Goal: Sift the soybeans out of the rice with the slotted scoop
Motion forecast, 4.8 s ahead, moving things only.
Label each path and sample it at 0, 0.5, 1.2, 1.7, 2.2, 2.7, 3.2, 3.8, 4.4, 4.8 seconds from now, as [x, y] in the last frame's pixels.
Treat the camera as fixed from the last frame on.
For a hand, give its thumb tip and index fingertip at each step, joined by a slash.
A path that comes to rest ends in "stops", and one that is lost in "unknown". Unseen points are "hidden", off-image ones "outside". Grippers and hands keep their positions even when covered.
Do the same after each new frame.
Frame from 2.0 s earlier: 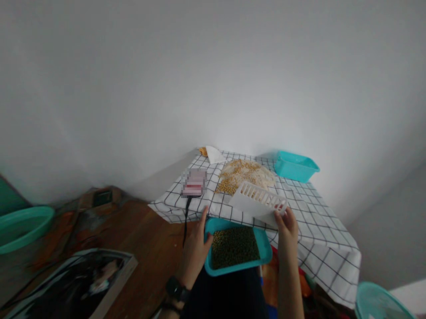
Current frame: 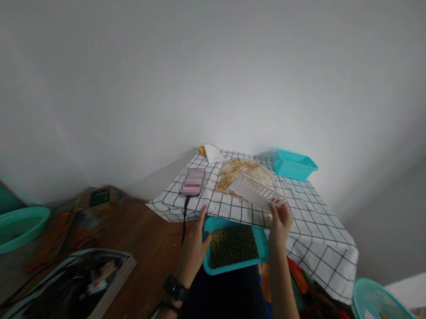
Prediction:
white slotted scoop: [256, 192] [275, 208] [305, 233] [295, 224] [295, 217] [273, 197] [268, 199] [270, 200] [264, 202] [265, 203]

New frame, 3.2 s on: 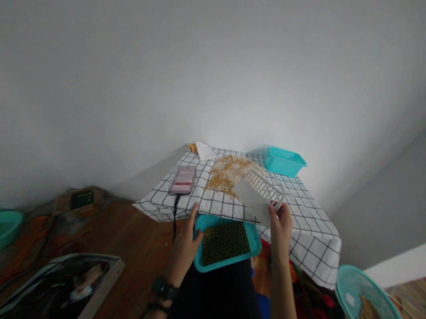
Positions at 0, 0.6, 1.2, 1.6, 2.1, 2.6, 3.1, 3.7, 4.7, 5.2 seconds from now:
white slotted scoop: [259, 196] [260, 197] [255, 199] [256, 199] [255, 200] [252, 199] [249, 199] [244, 199] [240, 195] [238, 204]
right hand: [271, 205]/[273, 208] [274, 208]/[276, 210] [270, 209]/[272, 210] [271, 210]/[273, 212] [271, 211]/[273, 212] [269, 210]/[271, 211] [266, 211]/[268, 210] [262, 209]/[263, 209] [256, 204]/[259, 205] [257, 209]/[259, 209]

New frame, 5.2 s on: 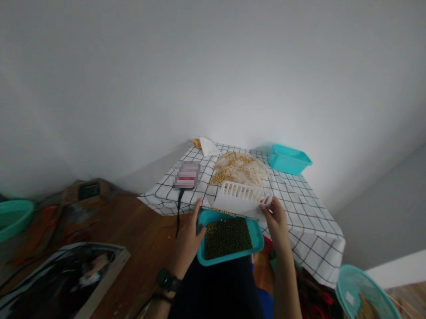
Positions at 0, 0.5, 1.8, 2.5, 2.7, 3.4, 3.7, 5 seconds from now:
white slotted scoop: [242, 200] [258, 197] [224, 161] [218, 163] [217, 163] [227, 179] [225, 176] [262, 192]
right hand: [261, 206]/[262, 206] [275, 205]/[276, 204] [240, 167]/[239, 164] [233, 156]/[230, 151] [234, 158]/[225, 157] [247, 167]/[236, 168] [246, 165]/[235, 166] [283, 189]/[275, 184]

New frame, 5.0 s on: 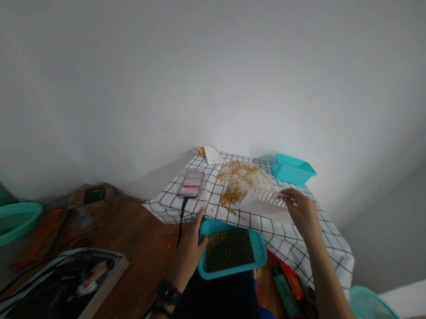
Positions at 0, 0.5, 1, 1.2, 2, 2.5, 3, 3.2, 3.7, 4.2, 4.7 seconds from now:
white slotted scoop: [266, 203] [252, 207] [251, 207] [250, 203] [231, 203] [237, 211] [252, 207] [249, 207] [235, 206] [250, 210] [250, 206]
right hand: [287, 200]/[279, 195] [274, 208]/[261, 204] [276, 211]/[263, 206] [274, 208]/[262, 201] [254, 206]/[240, 201] [262, 212]/[246, 207] [276, 212]/[265, 206] [272, 211]/[261, 204] [259, 210]/[245, 203] [277, 213]/[265, 209] [272, 210]/[262, 204]

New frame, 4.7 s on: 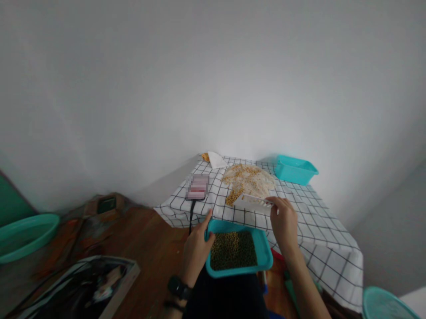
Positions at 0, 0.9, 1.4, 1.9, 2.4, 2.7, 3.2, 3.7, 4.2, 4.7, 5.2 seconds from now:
white slotted scoop: [254, 204] [251, 211] [273, 208] [267, 219] [268, 223] [272, 228] [274, 224] [269, 230] [267, 228] [299, 215] [304, 222]
right hand: [275, 207]/[265, 201] [274, 217]/[262, 213] [296, 218]/[287, 210] [294, 232]/[282, 225] [295, 237]/[284, 229] [293, 248]/[282, 238] [304, 249]/[290, 235] [294, 253]/[280, 237] [292, 249]/[278, 237] [299, 236]/[297, 230] [303, 239]/[304, 238]

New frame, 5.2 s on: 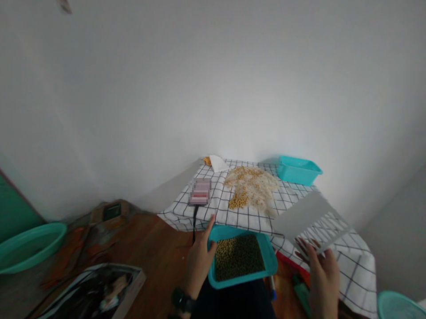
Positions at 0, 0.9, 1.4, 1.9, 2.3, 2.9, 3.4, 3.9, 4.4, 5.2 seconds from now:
white slotted scoop: [310, 225] [334, 216] [313, 230] [297, 227] [289, 220] [273, 211] [267, 210] [268, 209] [262, 209] [264, 220]
right hand: [310, 244]/[312, 242] [328, 249]/[327, 251] [327, 247]/[326, 248] [317, 241]/[314, 242] [303, 222]/[298, 220] [290, 210]/[284, 211] [284, 208]/[279, 208] [285, 206]/[281, 206] [277, 206]/[274, 207] [282, 215]/[279, 218]

